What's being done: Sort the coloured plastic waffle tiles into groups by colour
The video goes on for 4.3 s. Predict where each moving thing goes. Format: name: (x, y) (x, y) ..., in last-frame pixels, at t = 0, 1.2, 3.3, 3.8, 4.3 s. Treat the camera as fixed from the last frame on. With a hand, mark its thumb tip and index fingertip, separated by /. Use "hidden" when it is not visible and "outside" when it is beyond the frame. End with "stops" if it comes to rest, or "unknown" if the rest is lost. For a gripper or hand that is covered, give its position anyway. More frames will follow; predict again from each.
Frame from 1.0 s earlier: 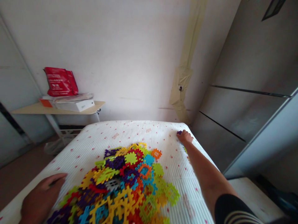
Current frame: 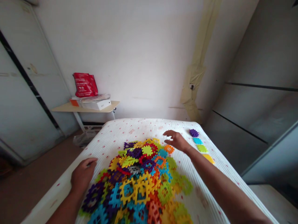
solid lime gear tile: (147, 150) (156, 144) (201, 146) (200, 147) (202, 148)
right hand: (166, 140)/(164, 135) (157, 151)/(156, 139) (200, 148)/(204, 145) (199, 148)/(204, 147) (186, 159)/(183, 153)

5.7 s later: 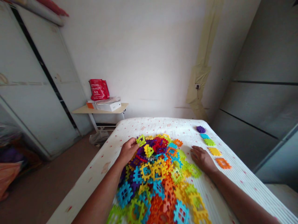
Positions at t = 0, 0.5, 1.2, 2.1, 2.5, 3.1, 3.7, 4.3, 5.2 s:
lime square frame tile: (141, 141) (149, 146) (168, 156) (192, 149) (193, 152) (198, 141) stops
lime square waffle tile: hidden (148, 149) (161, 159) (152, 163) (152, 165) (153, 165) (152, 165) (151, 164) (154, 164)
left hand: (140, 145)/(140, 144) (145, 148)/(147, 146) (162, 167)/(159, 150) (155, 165)/(151, 154) (153, 167)/(151, 157) (154, 167)/(152, 158) (154, 168)/(152, 159) (153, 168)/(150, 158) (150, 165)/(152, 159)
right hand: (193, 154)/(189, 151) (192, 153)/(189, 150) (170, 163)/(172, 164) (193, 150)/(192, 146) (194, 154)/(196, 148) (199, 145)/(200, 141) (199, 144)/(200, 143) (189, 145)/(187, 145) (170, 159)/(167, 159)

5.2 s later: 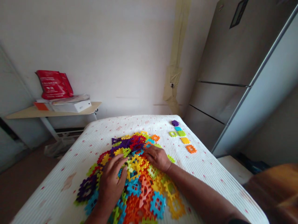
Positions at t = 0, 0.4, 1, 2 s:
lime square waffle tile: (130, 163) (124, 169) stops
left hand: (125, 166)/(127, 159) (114, 164)/(117, 157) (91, 164)/(92, 159) (74, 170)/(71, 165)
right hand: (146, 155)/(144, 156) (146, 155)/(143, 156) (147, 156)/(144, 156) (170, 155)/(168, 150)

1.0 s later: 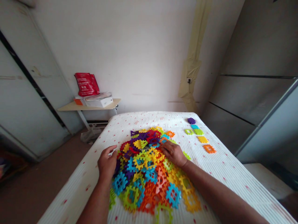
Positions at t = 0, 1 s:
left hand: (116, 150)/(116, 146) (104, 153)/(101, 148)
right hand: (163, 149)/(160, 149) (185, 152)/(184, 147)

